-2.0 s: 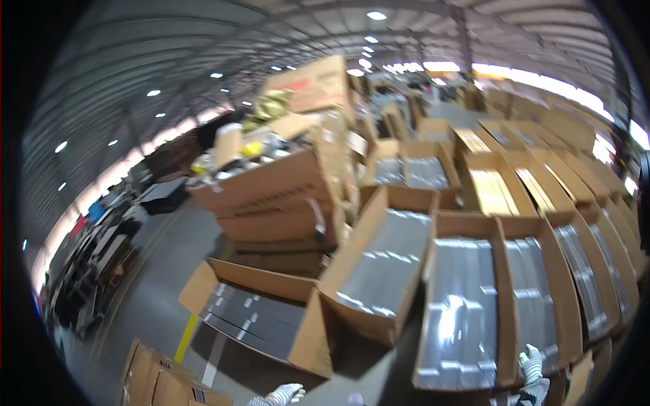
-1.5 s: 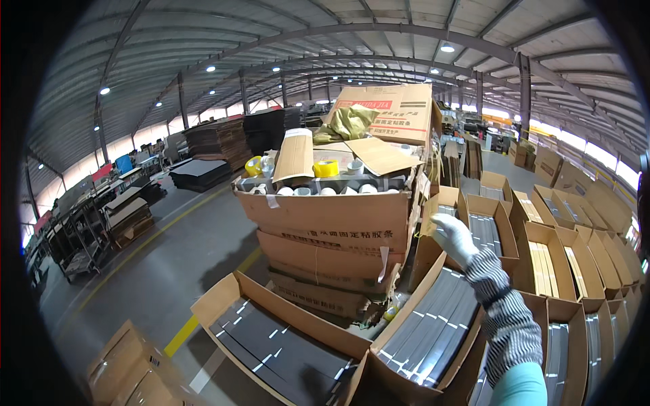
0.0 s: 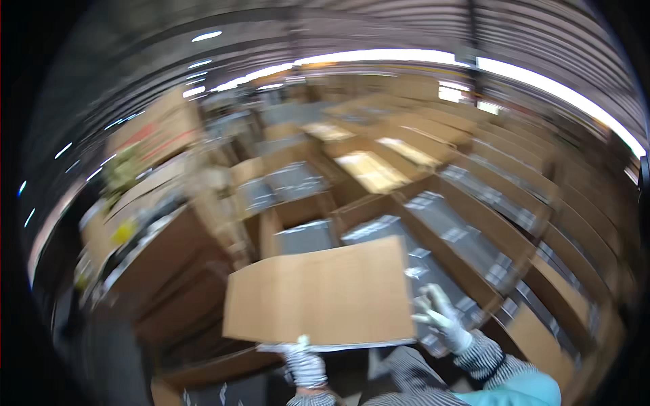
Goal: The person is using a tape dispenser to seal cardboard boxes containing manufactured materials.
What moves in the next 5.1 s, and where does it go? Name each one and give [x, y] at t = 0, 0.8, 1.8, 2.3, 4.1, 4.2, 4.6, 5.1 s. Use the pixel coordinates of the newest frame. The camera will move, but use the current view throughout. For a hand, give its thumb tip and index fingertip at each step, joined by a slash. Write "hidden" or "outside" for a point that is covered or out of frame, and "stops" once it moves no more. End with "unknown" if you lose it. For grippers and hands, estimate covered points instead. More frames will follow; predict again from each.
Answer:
flat cardboard sheet: [320, 294] [517, 193] [517, 221] stops
left hand: [307, 336]/[295, 324] [475, 283]/[473, 283] [460, 300]/[453, 303] [458, 345]/[453, 347] outside outside outside outside
right hand: [425, 322]/[421, 301] [543, 222]/[540, 223] [513, 285]/[517, 280] [487, 400]/[492, 400] outside outside outside outside

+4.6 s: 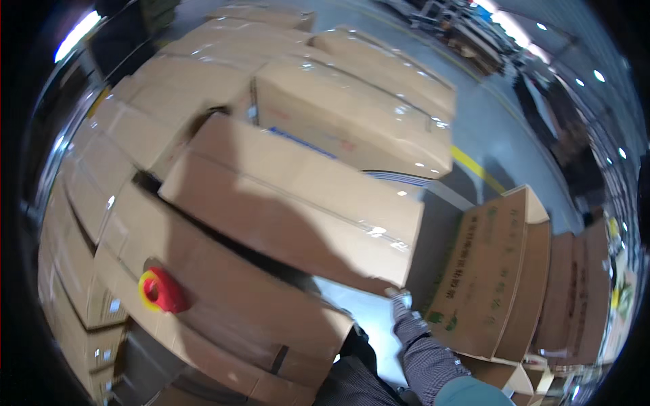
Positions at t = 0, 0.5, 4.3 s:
red tape dispenser with yellow roll: [160, 290] [160, 290] [149, 403]
long sealed cardboard box: [295, 208] [251, 227] hidden
right hand: [387, 289]/[396, 287] [373, 304]/[373, 298] [148, 405]/[142, 397]

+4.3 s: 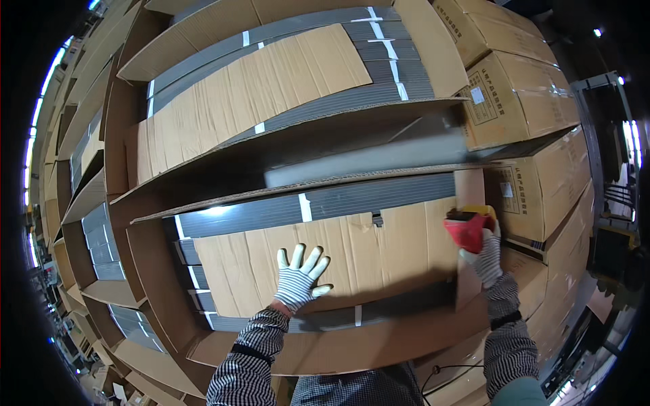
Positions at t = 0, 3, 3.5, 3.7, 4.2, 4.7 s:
red tape dispenser with yellow roll: [470, 227] [444, 264] [477, 172] [449, 213] [334, 255] [323, 246]
long cardboard box of gray strips: [325, 264] [309, 260] [309, 247] [321, 246] [310, 238] [310, 235]
left hand: [330, 289]/[323, 259] [255, 312]/[211, 302] [203, 237]/[191, 217] [227, 260]/[201, 221] [304, 227]/[304, 205] [313, 217]/[330, 220]
right hand: [475, 232]/[479, 217] [434, 276]/[458, 267] [453, 192]/[465, 172] [442, 239]/[446, 226] [338, 272]/[343, 240] [318, 280]/[322, 248]

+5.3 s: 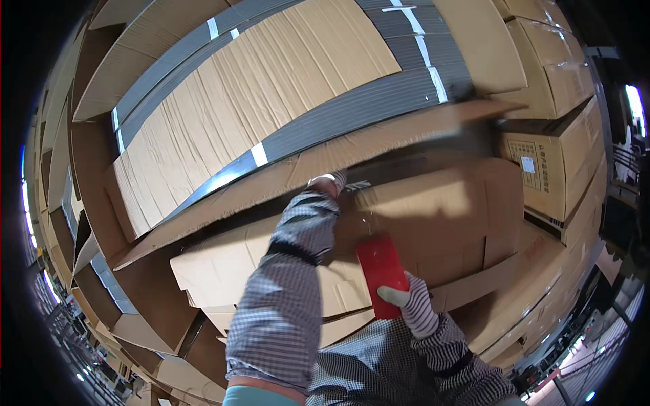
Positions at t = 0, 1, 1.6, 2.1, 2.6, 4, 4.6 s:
red tape dispenser with yellow roll: [382, 272] [380, 330] [373, 372] [282, 310] [289, 297] [373, 332] [294, 335]
long cardboard box of gray strips: [350, 249] [350, 246] [359, 233] stops
left hand: [352, 178]/[349, 173] [369, 284]/[355, 264] [339, 366]/[368, 352] [191, 291]/[196, 286] [212, 281]/[199, 272] [346, 337]/[351, 323] [235, 311]/[233, 305]
right hand: [378, 291]/[378, 277] [386, 326]/[390, 320] [386, 392]/[384, 369] [281, 326]/[294, 303] [276, 316]/[295, 291] [393, 353]/[384, 326] [287, 353]/[302, 330]

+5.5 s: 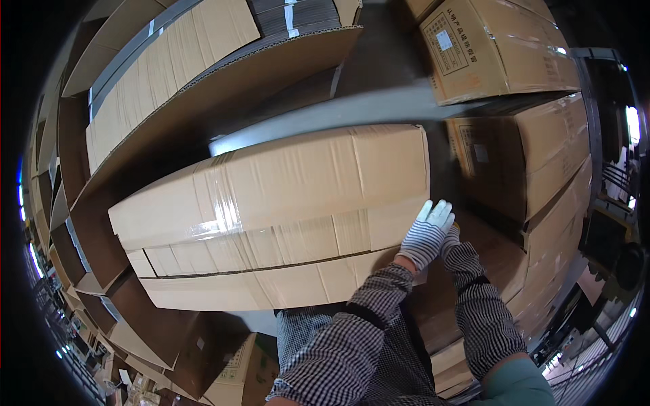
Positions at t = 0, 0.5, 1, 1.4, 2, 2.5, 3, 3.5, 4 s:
red tape dispenser with yellow roll: [184, 324] [237, 311] [125, 319] [176, 319] [379, 231] [169, 315] [108, 313] [182, 300] hidden
left hand: [441, 230]/[448, 210] [213, 318]/[210, 293] [97, 299]/[100, 300] [156, 290]/[132, 271] [359, 252]/[355, 236] [136, 311]/[142, 302] [100, 290]/[101, 286] [153, 273]/[135, 255] [377, 220]/[381, 200]
right hand: [436, 225]/[445, 215] [253, 337]/[252, 305] [121, 331]/[133, 310] [172, 341]/[184, 310] [376, 239]/[378, 235] [183, 337]/[180, 309] [106, 327]/[116, 306] [182, 325]/[192, 294] [356, 231]/[362, 220]

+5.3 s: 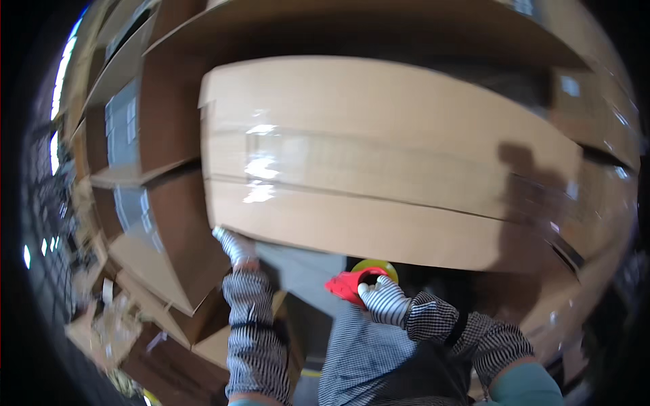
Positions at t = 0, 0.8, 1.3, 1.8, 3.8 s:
red tape dispenser with yellow roll: [363, 282] [563, 221] [567, 203] [348, 29] [470, 215]
long cardboard box of gray strips: [381, 167] [375, 174] [374, 173] [374, 173] [358, 183]
left hand: [219, 225]/[235, 214] [512, 285]/[508, 266] [573, 165]/[570, 164] [215, 48]/[214, 51] [183, 121]/[198, 116]
right hand: [365, 303]/[369, 292] [564, 236]/[557, 224] [566, 247]/[573, 201] [351, 4]/[350, 27] [450, 236]/[466, 224]

